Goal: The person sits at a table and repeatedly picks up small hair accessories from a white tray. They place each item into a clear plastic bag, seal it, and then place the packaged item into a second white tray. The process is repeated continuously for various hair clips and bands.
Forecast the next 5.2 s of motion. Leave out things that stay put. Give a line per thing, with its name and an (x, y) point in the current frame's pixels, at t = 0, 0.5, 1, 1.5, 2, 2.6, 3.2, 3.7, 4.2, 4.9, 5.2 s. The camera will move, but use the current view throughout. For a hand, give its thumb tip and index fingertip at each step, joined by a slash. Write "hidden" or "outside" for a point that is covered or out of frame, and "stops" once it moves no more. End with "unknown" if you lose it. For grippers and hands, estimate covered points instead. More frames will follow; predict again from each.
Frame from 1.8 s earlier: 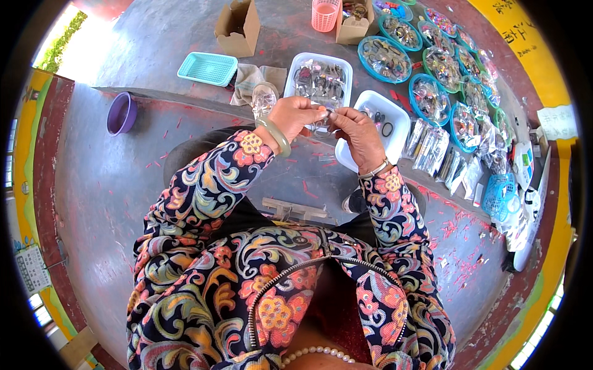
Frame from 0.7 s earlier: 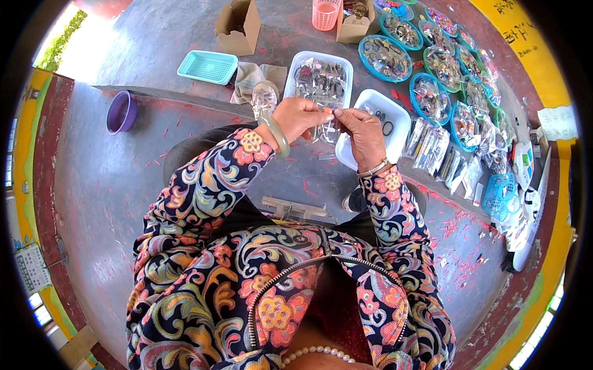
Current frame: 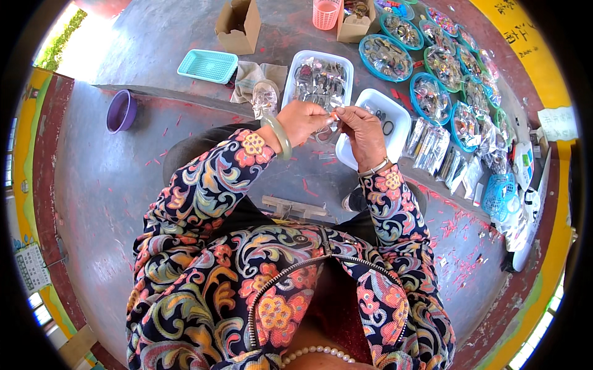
clear bag with orange-bead hair tie: (326, 129) (329, 133) (334, 127) (331, 123) (328, 111) (325, 104) (315, 105) (327, 113) (302, 108) hidden hidden
left hand: (332, 121)/(328, 125) (336, 123)/(329, 129) (334, 126)/(327, 133) (328, 120)/(324, 126) (321, 105)/(326, 112) (321, 98)/(319, 106) (297, 91)/(300, 93) (215, 52)/(231, 41) (232, 53)/(249, 44) (233, 59)/(251, 49) (255, 62)/(271, 55)
right hand: (342, 110)/(337, 113) (345, 109)/(339, 110) (357, 107)/(353, 107) (355, 105)/(352, 108) (352, 112)/(353, 92) (339, 115)/(336, 116) (339, 118)/(336, 118) (342, 120)/(340, 119) (308, 101)/(307, 101) (356, 92)/(352, 93) (378, 133)/(378, 138)

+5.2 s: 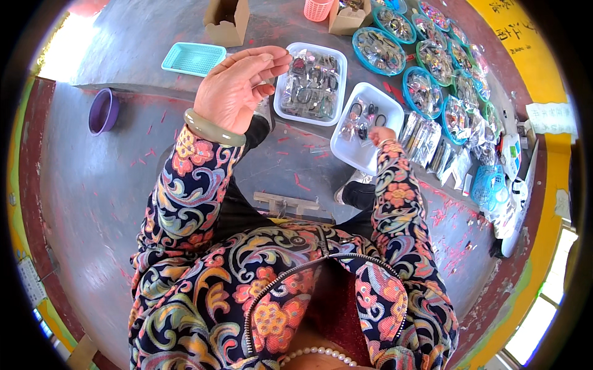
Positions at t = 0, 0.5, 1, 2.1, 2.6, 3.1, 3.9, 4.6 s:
clear bag with pink-ornament hair tie: (353, 127) (353, 126) (355, 106) (324, 118) (325, 122) (325, 127) (328, 134) (334, 136)
left hand: (257, 57)/(275, 50) (275, 63)/(291, 59) (293, 75)/(304, 73) (318, 110)/(317, 112) (321, 112)/(320, 117) (322, 117)/(319, 122) (326, 126)/(322, 131) (329, 139)/(322, 144)
right hand: (370, 127)/(370, 131) (345, 138)/(348, 141) (363, 108)/(361, 107) (331, 114)/(328, 114) (332, 114)/(332, 116) (330, 111)/(329, 119) (337, 107)/(330, 109) (342, 105)/(338, 108)

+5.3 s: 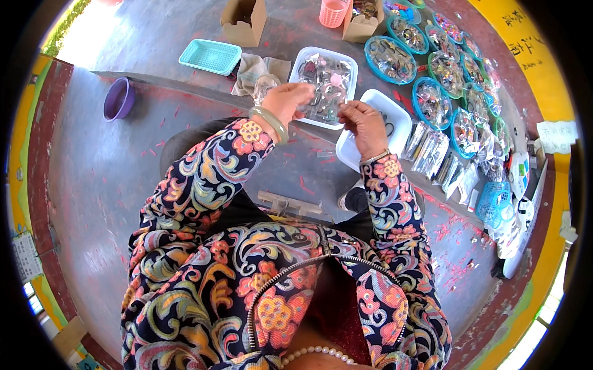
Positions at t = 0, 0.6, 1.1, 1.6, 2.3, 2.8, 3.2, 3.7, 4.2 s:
clear bag with teal-bead black hair tie: hidden hidden (372, 132) (372, 132) (372, 132) (372, 132) (373, 135) (373, 129) (341, 107)
left hand: (308, 88)/(312, 89) (303, 75)/(312, 73) (305, 78)/(313, 77) (303, 78)/(311, 78) (307, 81)/(314, 80) (307, 80)/(318, 82) (309, 83)/(319, 85) (302, 83)/(310, 83) (333, 104)/(334, 106)
right hand: (344, 107)/(341, 108) (336, 113)/(337, 113) (327, 115)/(329, 115) (342, 100)/(340, 104) (350, 102)/(349, 108) (389, 133)/(386, 141) (372, 144)/(378, 146) (373, 130)/(379, 133) (335, 120)/(336, 116)

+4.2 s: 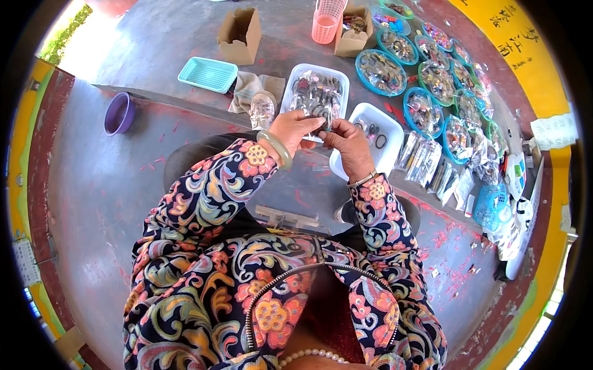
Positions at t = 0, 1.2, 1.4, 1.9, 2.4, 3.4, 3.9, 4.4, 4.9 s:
clear bag with teal-bead black hair tie: (321, 122) (326, 129) (329, 136) (328, 131) (328, 122) (330, 130) (329, 131) (326, 137) (328, 125)
left hand: (321, 119)/(322, 121) (326, 126)/(327, 129) (328, 140)/(324, 139) (316, 121)/(315, 115) (320, 124)/(318, 121) (323, 125)/(326, 129) (325, 126)/(327, 129) (324, 134)/(323, 139) (320, 123)/(319, 124)
right hand: (324, 134)/(325, 130) (334, 127)/(333, 124) (335, 129)/(334, 129) (334, 140)/(332, 133) (331, 128)/(326, 128) (338, 125)/(335, 123) (339, 127)/(338, 122) (337, 127)/(335, 125) (345, 123)/(347, 121)

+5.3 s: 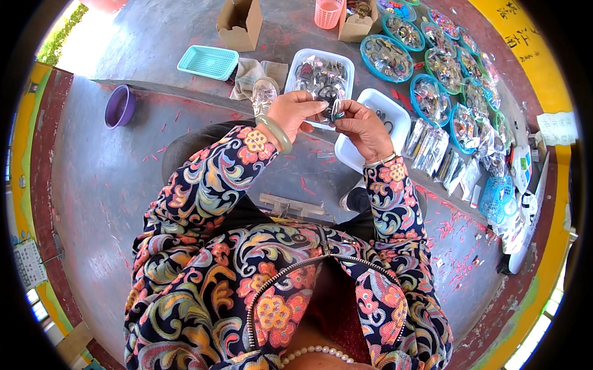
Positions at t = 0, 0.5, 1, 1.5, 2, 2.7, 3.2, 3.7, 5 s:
clear bag with teal-bead black hair tie: (329, 104) (331, 102) (335, 104) (338, 101) (337, 105) (337, 107) (337, 108) (336, 117) (337, 124)
left hand: (323, 103)/(322, 104) (329, 114)/(327, 114) (329, 116)/(330, 115) (329, 112)/(329, 115) (331, 115)/(330, 116) (332, 120)/(333, 119) (330, 116)/(332, 118) (333, 129)/(332, 131) (328, 119)/(323, 114)
right hand: (338, 122)/(337, 109) (343, 113)/(340, 108) (338, 114)/(337, 118) (342, 109)/(339, 115) (343, 112)/(344, 104) (347, 107)/(345, 108) (348, 104)/(343, 105) (348, 107)/(344, 107) (338, 116)/(336, 114)

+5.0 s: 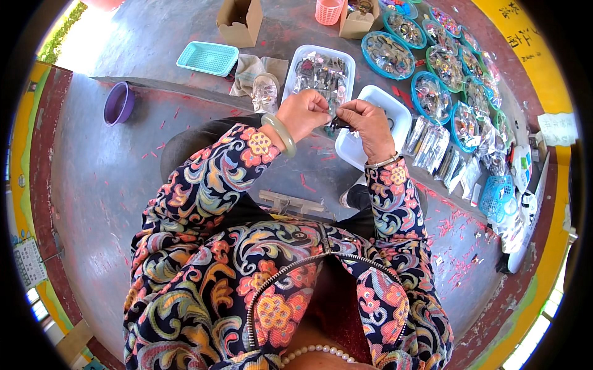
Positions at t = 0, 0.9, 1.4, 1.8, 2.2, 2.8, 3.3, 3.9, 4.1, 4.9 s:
clear bag with teal-bead black hair tie: (338, 120) (339, 121) (339, 118) (338, 120) (340, 118) (333, 118) (327, 116) (329, 115) (327, 116) (323, 110)
left hand: (330, 115)/(324, 110) (327, 122)/(326, 115) (326, 106)/(326, 105) (327, 112)/(324, 113) (332, 111)/(333, 108) (329, 110)/(329, 106) (324, 106)/(325, 107) (331, 106)/(331, 110) (330, 109)/(326, 114) (327, 103)/(326, 104)
right hand: (340, 113)/(338, 110) (340, 117)/(338, 113) (342, 109)/(339, 107) (339, 112)/(337, 108) (341, 107)/(341, 109) (342, 106)/(340, 106) (342, 105)/(341, 105) (346, 103)/(342, 105) (343, 104)/(341, 105) (349, 100)/(342, 103)

